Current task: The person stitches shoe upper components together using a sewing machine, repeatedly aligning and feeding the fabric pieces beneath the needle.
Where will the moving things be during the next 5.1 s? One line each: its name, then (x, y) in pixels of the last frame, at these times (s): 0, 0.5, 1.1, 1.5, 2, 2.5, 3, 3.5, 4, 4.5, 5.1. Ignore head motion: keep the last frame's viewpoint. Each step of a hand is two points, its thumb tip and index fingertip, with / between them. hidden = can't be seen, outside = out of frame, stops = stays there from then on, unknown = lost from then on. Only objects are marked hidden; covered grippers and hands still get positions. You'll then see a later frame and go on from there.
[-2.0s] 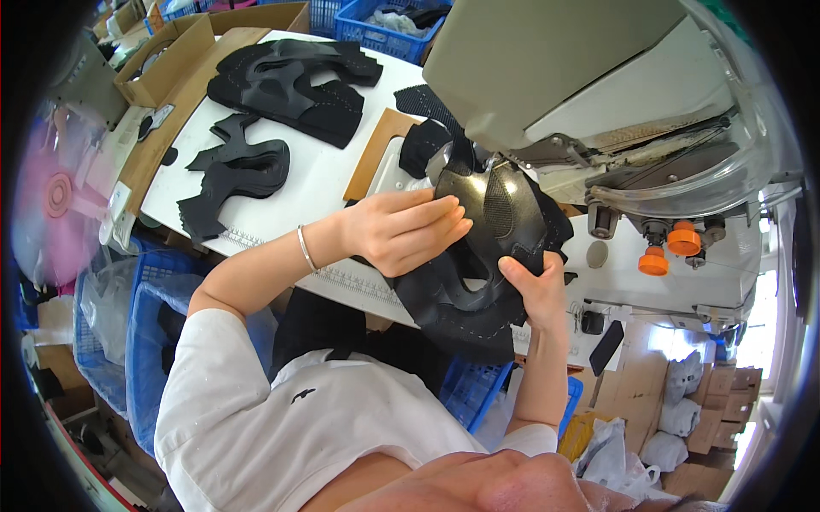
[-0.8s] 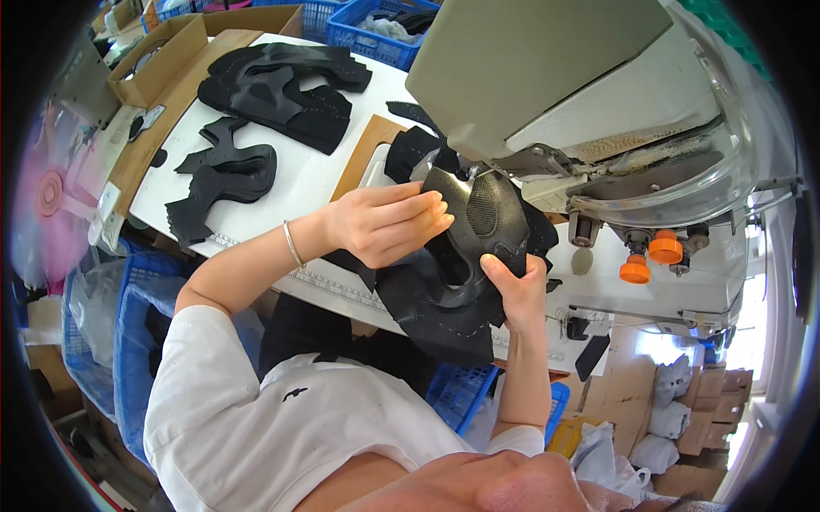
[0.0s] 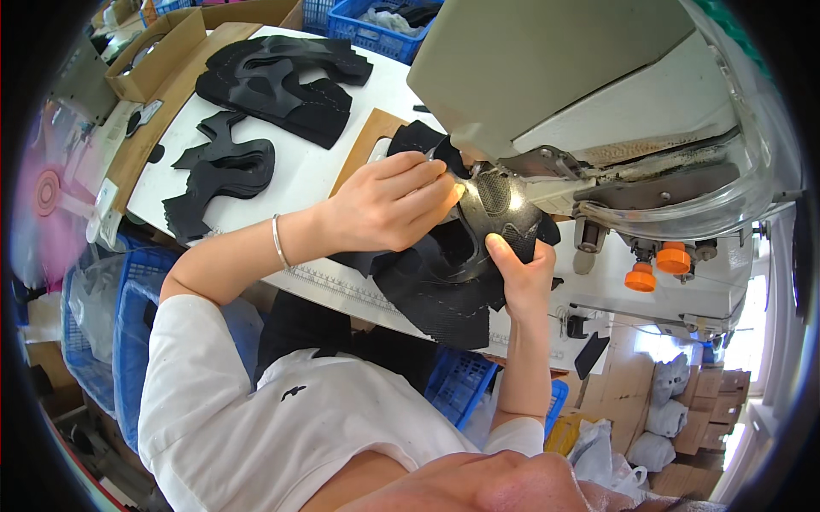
black stitched shoe upper: (448, 251) (447, 236) (447, 204) (444, 200) (444, 201) (451, 203) (453, 202) (457, 203) (458, 207) (454, 209) (457, 200)
left hand: (434, 197)/(452, 189) (456, 280)/(462, 204) (408, 239)/(426, 218) (406, 227)/(425, 206) (429, 209)/(435, 193) (433, 199)/(444, 185) (438, 193)/(449, 176) (445, 195)/(446, 185) (442, 202)/(451, 185) (443, 206)/(453, 176) (420, 207)/(450, 182)
right hand: (489, 238)/(488, 228) (473, 233)/(476, 226) (459, 214)/(456, 213) (461, 200)/(455, 204) (464, 204)/(457, 227) (466, 215)/(458, 211) (475, 201)/(465, 211) (497, 188)/(485, 207) (500, 177)/(498, 178) (446, 234)/(438, 219) (426, 205)/(417, 194)

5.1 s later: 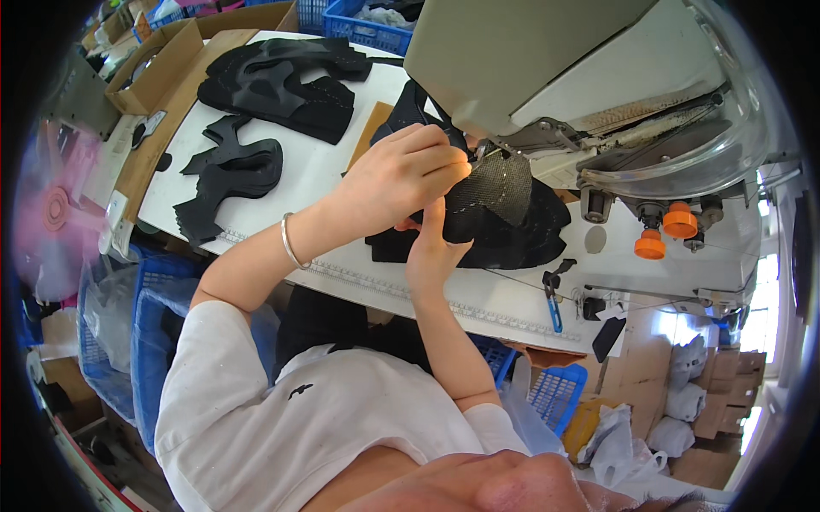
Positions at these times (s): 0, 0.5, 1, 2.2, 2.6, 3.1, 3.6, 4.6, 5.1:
black stitched shoe upper: (464, 186) (458, 181) (452, 179) (443, 169) (444, 176) (440, 170) (440, 165) (431, 176) (438, 183)
left hand: (428, 195)/(456, 168) (434, 207)/(457, 180) (441, 204)/(460, 176) (438, 206)/(466, 174) (423, 178)/(451, 163) (416, 183)/(441, 168) (419, 188)/(440, 172) (451, 185)/(462, 170) (405, 172)/(451, 169)
right hand: (434, 192)/(424, 182) (439, 197)/(433, 195) (446, 207)/(443, 198) (448, 202)/(435, 205) (451, 195)/(443, 192) (423, 192)/(418, 184) (429, 192)/(414, 195) (471, 191)/(466, 213) (486, 184)/(488, 214)

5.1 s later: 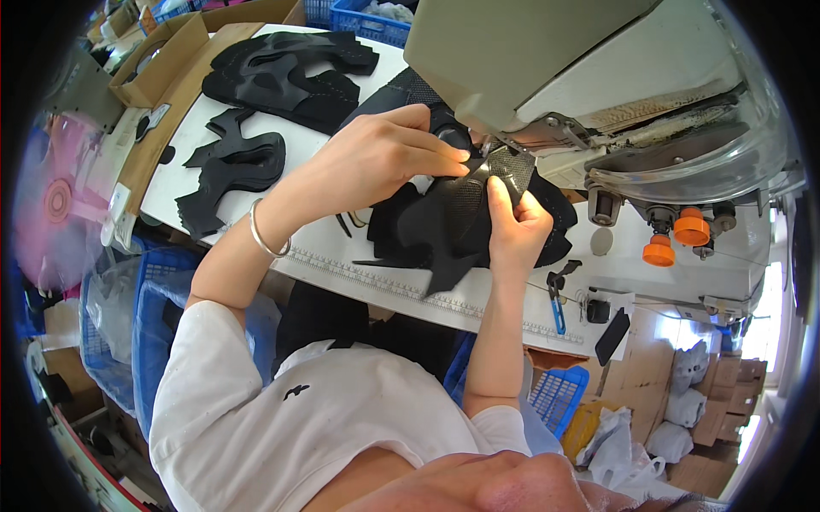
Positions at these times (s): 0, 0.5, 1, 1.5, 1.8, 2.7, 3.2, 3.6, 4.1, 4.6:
black stitched shoe upper: (442, 179) (440, 182) (445, 178) (441, 184) (447, 185) (455, 191) (471, 199) (466, 196) (454, 203) (458, 186)
left hand: (409, 167)/(455, 165) (425, 170)/(462, 166) (429, 213)/(464, 189) (434, 228)/(469, 204) (433, 231)/(450, 226) (442, 218)/(455, 215) (450, 195)/(463, 191) (441, 180)/(456, 173) (421, 170)/(459, 166) (447, 234)/(460, 223)
right hand: (492, 180)/(493, 211) (504, 173)/(505, 188) (535, 227)/(536, 233) (526, 236)/(530, 248) (513, 236)/(522, 246) (518, 230)/(517, 244) (527, 213)/(525, 221) (520, 212)/(522, 232) (496, 212)/(503, 238) (487, 201)/(490, 227)

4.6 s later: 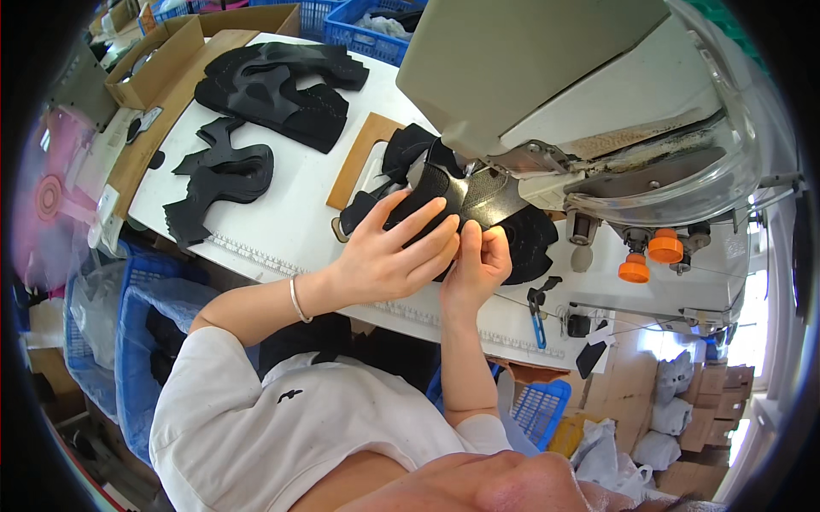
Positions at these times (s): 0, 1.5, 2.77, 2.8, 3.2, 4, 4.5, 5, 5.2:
black stitched shoe upper: (442, 205) (419, 174) (473, 166) (474, 166) (370, 226) (390, 275) (389, 276) stops
left hand: (431, 252)/(443, 241) (449, 218)/(457, 202) (449, 124)/(462, 114) (451, 121)/(466, 110) (331, 368)/(361, 319) (369, 239)/(370, 252) (367, 240)/(370, 251) (377, 269)/(375, 260) (382, 257)/(384, 250)
right hand: (470, 220)/(472, 246) (504, 217)/(503, 190) (504, 209)/(500, 177) (504, 209)/(501, 177) (399, 239)/(387, 227) (432, 276)/(429, 277) (430, 278)/(426, 278) (417, 285)/(417, 277) (412, 297)/(416, 283)

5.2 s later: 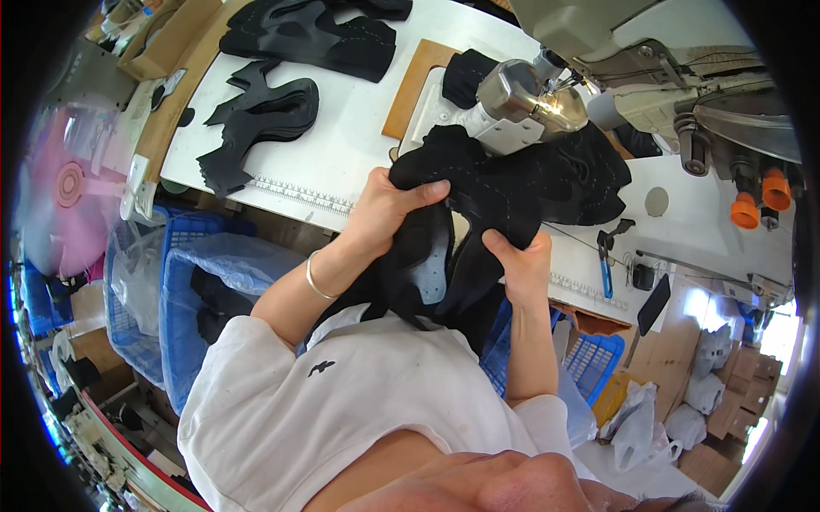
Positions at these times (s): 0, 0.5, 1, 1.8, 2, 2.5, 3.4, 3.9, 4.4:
black stitched shoe upper: (455, 215) (466, 219) (464, 222) (454, 224) (457, 220) (465, 216) (462, 216) (308, 22) (314, 20)
left hand: (449, 187)/(451, 180) (449, 175)/(452, 192) (441, 168)/(447, 191) (419, 154)/(439, 175) (411, 148)/(439, 174) (415, 173)/(438, 172) (416, 209)/(442, 173) outside (230, 52)/(230, 31)
right hand: (483, 233)/(486, 217) (522, 220)/(515, 246) (519, 218)/(510, 220) (515, 213)/(508, 202) (525, 207)/(511, 204) (534, 208)/(520, 203) (549, 218)/(523, 215) (527, 214)/(503, 202) (582, 152)/(597, 127)

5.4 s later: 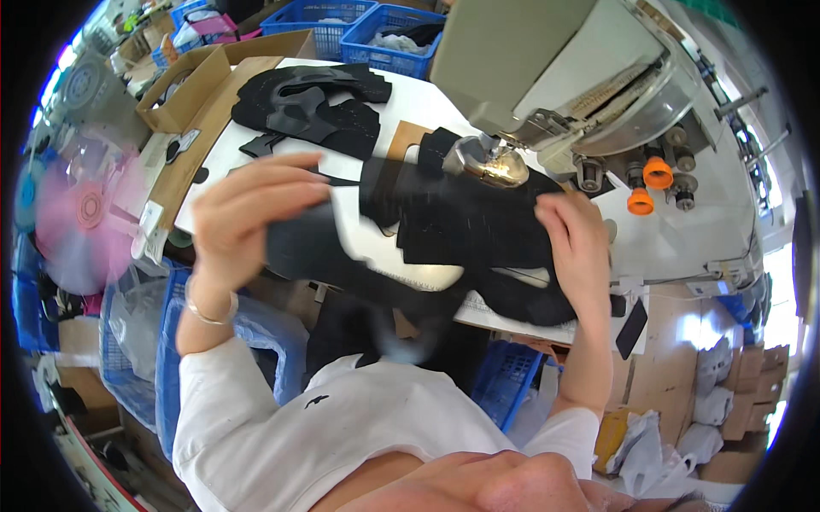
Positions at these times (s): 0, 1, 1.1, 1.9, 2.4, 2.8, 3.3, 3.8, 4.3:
black curved overlay piece: (352, 275) (497, 252) (501, 253) (517, 233) (520, 235) (522, 230) (499, 220) (497, 219) (507, 221)
black mesh shoe upper panel: (474, 218) (495, 203) (496, 204) (505, 207) (511, 207) (512, 204) (500, 203) stops
left hand: (304, 208)/(320, 186) (465, 218)/(488, 198) (469, 217)/(489, 194) (489, 218)/(497, 182) (495, 217)/(497, 184) (475, 196)/(480, 174) (477, 191)/(470, 163) (473, 184)/(468, 162) (480, 188)/(473, 170)
right hand: (542, 213)/(546, 211) (530, 195)/(538, 189) (531, 193)/(540, 182) (571, 175)/(572, 166) (611, 195)/(612, 189) (589, 240)/(583, 230) (528, 236)/(531, 221) (524, 230)/(523, 230) (528, 231)/(553, 221)

